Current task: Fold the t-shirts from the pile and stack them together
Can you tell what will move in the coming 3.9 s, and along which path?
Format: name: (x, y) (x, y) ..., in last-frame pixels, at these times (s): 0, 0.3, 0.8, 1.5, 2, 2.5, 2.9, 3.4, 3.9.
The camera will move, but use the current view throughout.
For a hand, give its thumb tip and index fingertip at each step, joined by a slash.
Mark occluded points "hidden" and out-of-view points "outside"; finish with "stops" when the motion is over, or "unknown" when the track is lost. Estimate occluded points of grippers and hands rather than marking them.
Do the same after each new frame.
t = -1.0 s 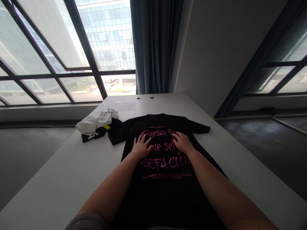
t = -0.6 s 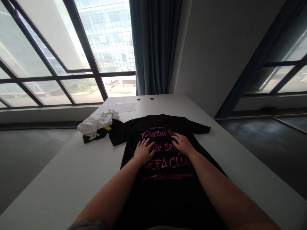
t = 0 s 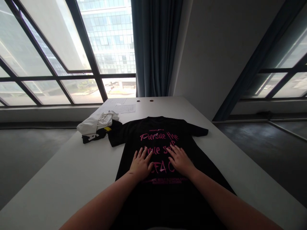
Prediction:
left hand: (154, 163)/(153, 151) (152, 174)/(154, 161) (139, 200)/(148, 184) (154, 134)/(152, 129) (152, 133)/(148, 128) (144, 133)/(142, 129) stops
right hand: (169, 157)/(167, 149) (172, 170)/(169, 157) (183, 193)/(173, 176) (160, 133)/(159, 126) (162, 132)/(165, 127) (169, 129)/(172, 125) (148, 130)/(150, 125) (164, 124)/(166, 120) (178, 125)/(181, 122)

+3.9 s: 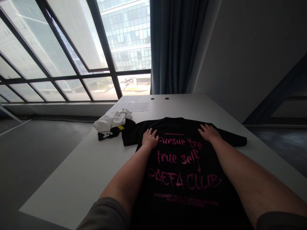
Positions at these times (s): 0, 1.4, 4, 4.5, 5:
black t-shirt with pink lettering: (179, 175) (187, 169) (184, 174) (186, 169) (186, 170)
left hand: (158, 136)/(156, 130) (169, 128)/(166, 123) (130, 124)/(131, 122) (144, 132)/(144, 127) (143, 132)/(144, 127)
right hand: (198, 128)/(201, 125) (221, 127)/(224, 125) unknown

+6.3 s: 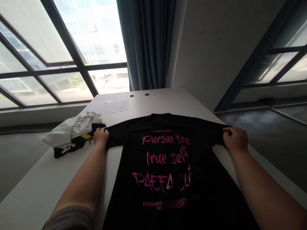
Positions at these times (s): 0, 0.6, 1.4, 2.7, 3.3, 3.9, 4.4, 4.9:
left hand: (106, 130)/(106, 128) (138, 124)/(134, 120) (126, 129)/(122, 124) (109, 138)/(108, 132) (119, 137)/(118, 132) (124, 125)/(120, 121) (131, 126)/(129, 121) (132, 126)/(133, 121)
right hand: (227, 131)/(223, 131) (218, 134)/(217, 132) (219, 134)/(220, 131) (226, 137)/(226, 133) (225, 137)/(224, 134) unknown

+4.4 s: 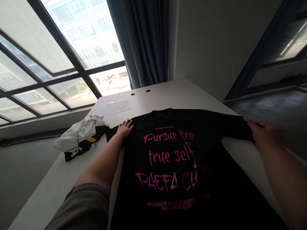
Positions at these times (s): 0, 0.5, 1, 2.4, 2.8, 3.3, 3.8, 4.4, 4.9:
left hand: (133, 125)/(131, 120) (134, 125)/(134, 120) (138, 121)/(133, 117) (138, 119)/(135, 116) (137, 182)/(140, 166) (116, 229)/(118, 208) outside (140, 183)/(139, 174) (145, 151)/(141, 141)
right hand: (246, 122)/(247, 120) (213, 130)/(210, 122) (191, 115)/(193, 110) (212, 132)/(209, 125) (230, 153)/(226, 141) (254, 203)/(251, 186) outside/(281, 215) (207, 159)/(211, 148) (205, 138)/(208, 131)

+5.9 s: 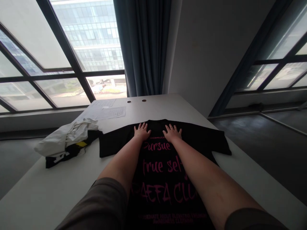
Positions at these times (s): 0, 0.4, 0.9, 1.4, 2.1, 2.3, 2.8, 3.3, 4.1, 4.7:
left hand: (151, 130)/(148, 124) (153, 127)/(148, 121) (152, 125)/(149, 120) (152, 123)/(149, 118) (122, 141)/(119, 135) stops

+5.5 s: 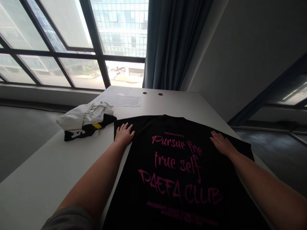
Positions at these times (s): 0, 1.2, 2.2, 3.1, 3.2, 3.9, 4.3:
left hand: (134, 131)/(132, 125) (134, 132)/(132, 125) (134, 132)/(133, 125) (134, 131)/(133, 124) (134, 131)/(133, 124) (132, 130)/(130, 125) (156, 124)/(152, 118)
right hand: (211, 138)/(210, 132) (215, 135)/(214, 132) (212, 130)/(210, 132) (219, 134)/(222, 131) (226, 136)/(230, 134) (237, 140)/(241, 139) (229, 141)/(224, 138)

